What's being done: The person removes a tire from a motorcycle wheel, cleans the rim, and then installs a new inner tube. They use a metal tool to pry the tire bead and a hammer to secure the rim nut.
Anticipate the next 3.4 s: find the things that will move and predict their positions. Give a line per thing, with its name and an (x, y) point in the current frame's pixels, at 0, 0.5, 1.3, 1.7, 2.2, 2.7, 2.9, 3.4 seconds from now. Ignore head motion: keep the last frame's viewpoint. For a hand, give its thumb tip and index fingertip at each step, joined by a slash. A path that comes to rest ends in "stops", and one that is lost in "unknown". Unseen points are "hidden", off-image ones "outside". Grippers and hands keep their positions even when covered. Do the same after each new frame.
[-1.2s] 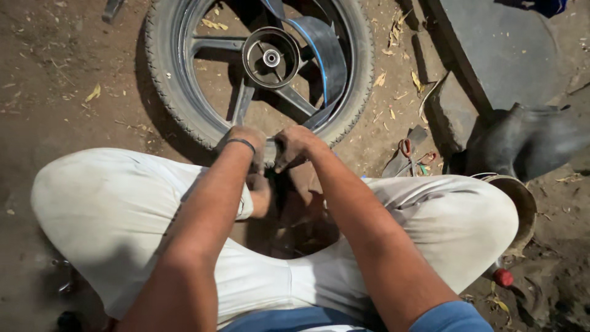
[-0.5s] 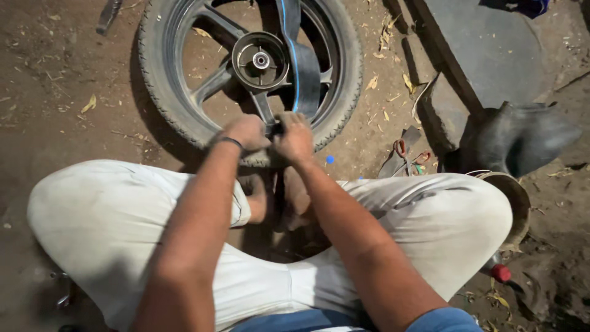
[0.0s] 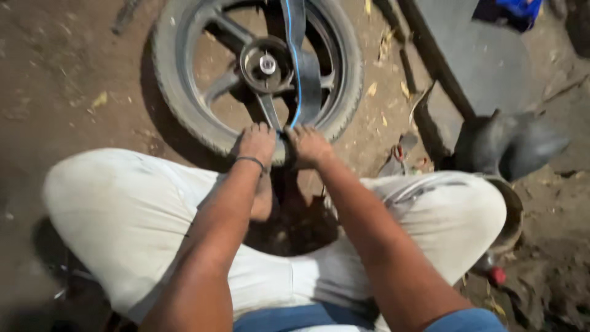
black inner tube with blue stripe: (305, 70) (303, 75) (302, 71) (312, 70) (314, 71) (317, 67) (316, 69) (309, 76)
left hand: (271, 145)/(272, 127) (280, 155)/(271, 148) (275, 116)/(268, 118) (272, 138)/(270, 140) (267, 159)/(262, 144) (266, 150)/(266, 138) (269, 159)/(271, 140) (272, 109)/(264, 94)
right hand: (292, 169)/(287, 129) (294, 172)/(287, 142) (280, 105)/(281, 100) (273, 163)/(276, 127) (286, 172)/(279, 138) (286, 169)/(278, 139) (287, 171)/(278, 136) (304, 84)/(308, 59)

